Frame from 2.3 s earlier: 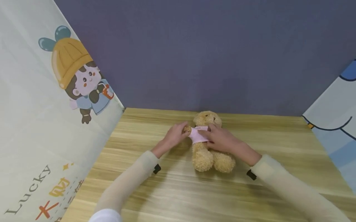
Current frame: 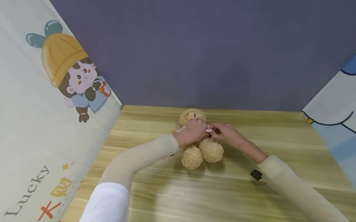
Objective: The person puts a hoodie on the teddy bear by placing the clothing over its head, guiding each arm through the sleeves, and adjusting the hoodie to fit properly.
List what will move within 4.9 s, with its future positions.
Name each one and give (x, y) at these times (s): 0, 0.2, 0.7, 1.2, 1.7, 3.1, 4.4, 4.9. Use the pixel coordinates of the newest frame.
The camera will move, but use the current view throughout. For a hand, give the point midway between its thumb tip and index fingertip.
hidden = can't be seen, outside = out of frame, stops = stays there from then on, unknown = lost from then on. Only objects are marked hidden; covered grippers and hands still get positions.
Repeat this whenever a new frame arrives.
tan teddy bear: (199, 141) (198, 140) (196, 140) (191, 145) (192, 145) (193, 142) (198, 140) (198, 142)
small pink hoodie: (208, 131) (208, 131) (206, 131) (204, 135) (205, 137) (204, 137) (198, 133) (197, 136)
left hand: (208, 134) (209, 134) (206, 132) (202, 133) (207, 138) (210, 132) (188, 133) (185, 135)
right hand: (213, 134) (214, 135) (215, 132) (219, 138) (215, 136) (220, 134) (212, 135) (214, 137)

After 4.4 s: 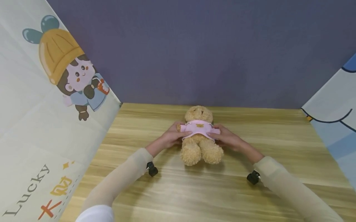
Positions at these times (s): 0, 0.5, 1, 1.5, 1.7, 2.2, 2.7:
tan teddy bear: (200, 136) (199, 138) (201, 140) (192, 135) (194, 136) (195, 135) (197, 137)
left hand: (189, 129) (186, 132) (186, 128) (177, 123) (180, 123) stops
right hand: (213, 131) (215, 133) (219, 131) (229, 127) (218, 131) (221, 130) (226, 132)

